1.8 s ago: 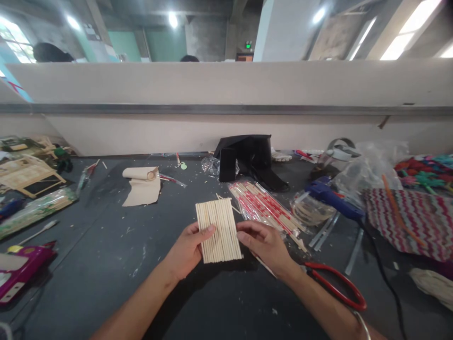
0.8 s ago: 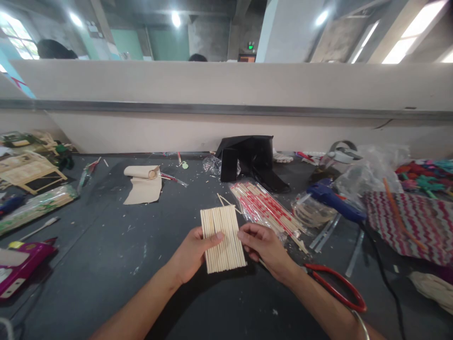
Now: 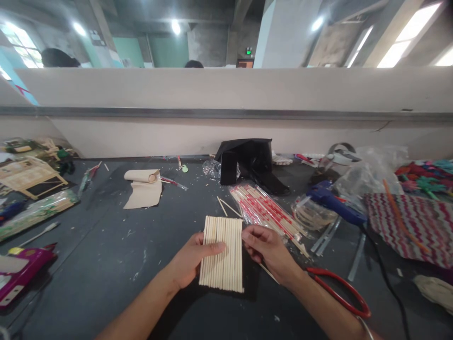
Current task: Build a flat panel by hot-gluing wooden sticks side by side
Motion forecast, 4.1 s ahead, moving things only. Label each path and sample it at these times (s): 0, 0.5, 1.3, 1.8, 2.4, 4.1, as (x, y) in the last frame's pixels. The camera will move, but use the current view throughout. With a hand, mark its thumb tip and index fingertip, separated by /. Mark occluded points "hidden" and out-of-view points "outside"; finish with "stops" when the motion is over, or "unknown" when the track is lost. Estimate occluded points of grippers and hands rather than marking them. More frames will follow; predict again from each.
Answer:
wooden stick panel: (223, 253) (217, 241) (213, 231) (217, 230) (227, 221) (218, 256)
blue hot glue gun: (333, 201) (333, 201) (333, 201) (333, 201) (333, 201) (366, 191)
left hand: (227, 246)/(232, 240) (217, 231)/(221, 230) (210, 223)/(215, 220) (209, 223)/(220, 220) (209, 222)/(216, 215) (216, 244)/(238, 245)
right hand: (242, 233)/(244, 242) (248, 225)/(251, 242) (238, 236)/(240, 247) (238, 236)/(241, 245) (245, 240)/(246, 246) (362, 200)/(340, 194)

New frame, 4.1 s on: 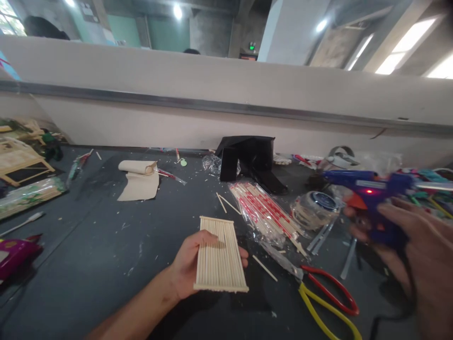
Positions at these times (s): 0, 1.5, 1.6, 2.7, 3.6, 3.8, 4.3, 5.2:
wooden stick panel: (219, 254) (226, 262) (226, 262) (226, 262) (225, 259) (224, 259) (224, 257) (223, 256)
blue hot glue gun: (372, 194) (250, 240) (250, 240) (250, 240) (249, 237) stops
left hand: (219, 241)/(241, 243) (234, 256)/(255, 270) (234, 256)/(254, 269) (234, 254)/(253, 266) (230, 252)/(250, 265) (229, 250)/(250, 264) (229, 248)/(248, 261) (227, 247)/(248, 261)
right hand: (368, 203)/(344, 196) (248, 249)/(246, 251) (248, 248)/(247, 252) (248, 248)/(247, 252) (248, 245)/(246, 246) (247, 245)/(246, 247) (247, 243)/(250, 257) (249, 239)/(249, 251)

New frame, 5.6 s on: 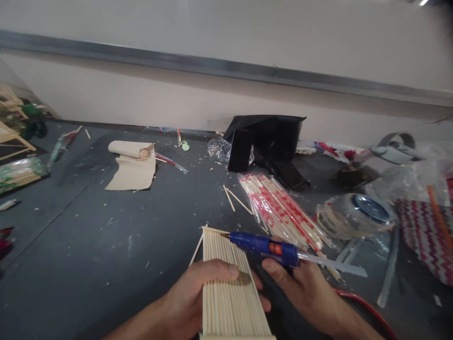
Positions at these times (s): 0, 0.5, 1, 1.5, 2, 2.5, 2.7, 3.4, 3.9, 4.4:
left hand: (236, 271)/(262, 287) (234, 266)/(260, 283) (232, 264)/(259, 281) (233, 264)/(259, 279) (230, 262)/(258, 277) (229, 260)/(257, 277) stops
right hand: (265, 257)/(264, 269) (265, 259)/(264, 266) (264, 256)/(262, 264) (265, 255)/(261, 257) (266, 257)/(264, 264) (265, 256)/(264, 260) (266, 256)/(265, 259) (266, 253)/(266, 256) (268, 252)/(267, 255) (268, 251)/(269, 259)

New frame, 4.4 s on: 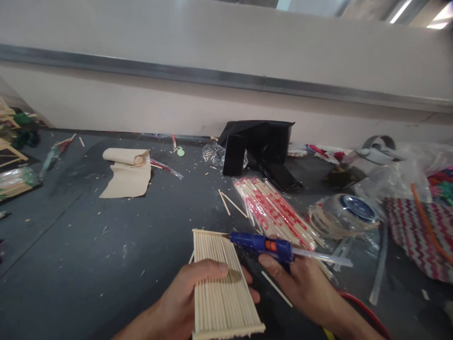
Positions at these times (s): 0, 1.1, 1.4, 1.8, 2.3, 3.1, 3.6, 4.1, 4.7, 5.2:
left hand: (223, 264)/(251, 277) (224, 264)/(251, 278) (223, 262)/(250, 278) (223, 264)/(250, 280) (223, 263)/(249, 277) (222, 262)/(249, 277) (221, 260)/(247, 275) (221, 259)/(247, 274) (220, 257)/(245, 272) (220, 255)/(245, 272)
right hand: (262, 254)/(264, 262) (263, 254)/(260, 258) (263, 252)/(262, 260) (263, 253)/(262, 258) (264, 254)/(260, 258) (263, 253)/(262, 261) (262, 253)/(265, 262) (262, 253)/(263, 259) (260, 253)/(256, 250) (263, 249)/(259, 254)

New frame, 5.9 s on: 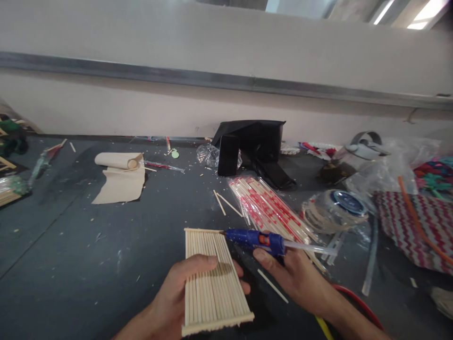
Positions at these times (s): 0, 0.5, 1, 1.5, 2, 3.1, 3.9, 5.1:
wooden stick panel: (211, 276) (211, 277) (210, 275) (210, 275) (210, 275) (212, 275) (236, 281) (229, 277)
blue hot glue gun: (257, 241) (256, 242) (257, 241) (256, 240) (256, 241) (286, 244) (287, 236) (272, 249)
left hand: (214, 256)/(240, 271) (215, 257)/(241, 272) (215, 257)/(240, 271) (215, 256)/(239, 268) (213, 256)/(239, 268) (220, 265)/(235, 257) outside/(251, 236) (216, 247)/(247, 256)
right hand: (256, 250)/(252, 250) (256, 251)/(251, 254) (257, 248)/(253, 255) (256, 249)/(253, 253) (256, 248)/(254, 251) (264, 262)/(262, 254) (267, 251)/(265, 239) (271, 267)/(262, 260)

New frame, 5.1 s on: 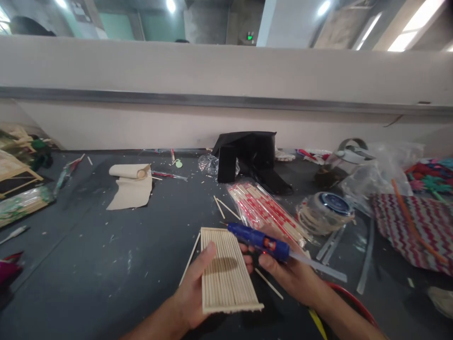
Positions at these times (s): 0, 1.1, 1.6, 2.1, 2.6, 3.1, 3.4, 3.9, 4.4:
wooden stick panel: (226, 268) (233, 278) (234, 277) (234, 277) (234, 275) (233, 274) stops
blue hot glue gun: (262, 243) (252, 260) (253, 259) (253, 256) (253, 254) (254, 251) (254, 251) stops
left hand: (214, 242)/(242, 251) (233, 273)/(257, 265) (235, 276)/(254, 261) (234, 272)/(254, 259) (232, 268)/(253, 255) (230, 267)/(252, 257) (231, 267)/(252, 264) (229, 265)/(249, 266) (227, 262)/(247, 265)
right hand: (259, 257)/(255, 253) (255, 286)/(252, 266) (251, 282)/(255, 269) (251, 277)/(258, 267) (251, 272)/(261, 265) (252, 268)/(262, 264) (251, 267)/(263, 265) (252, 264)/(264, 264) (251, 263)/(265, 262)

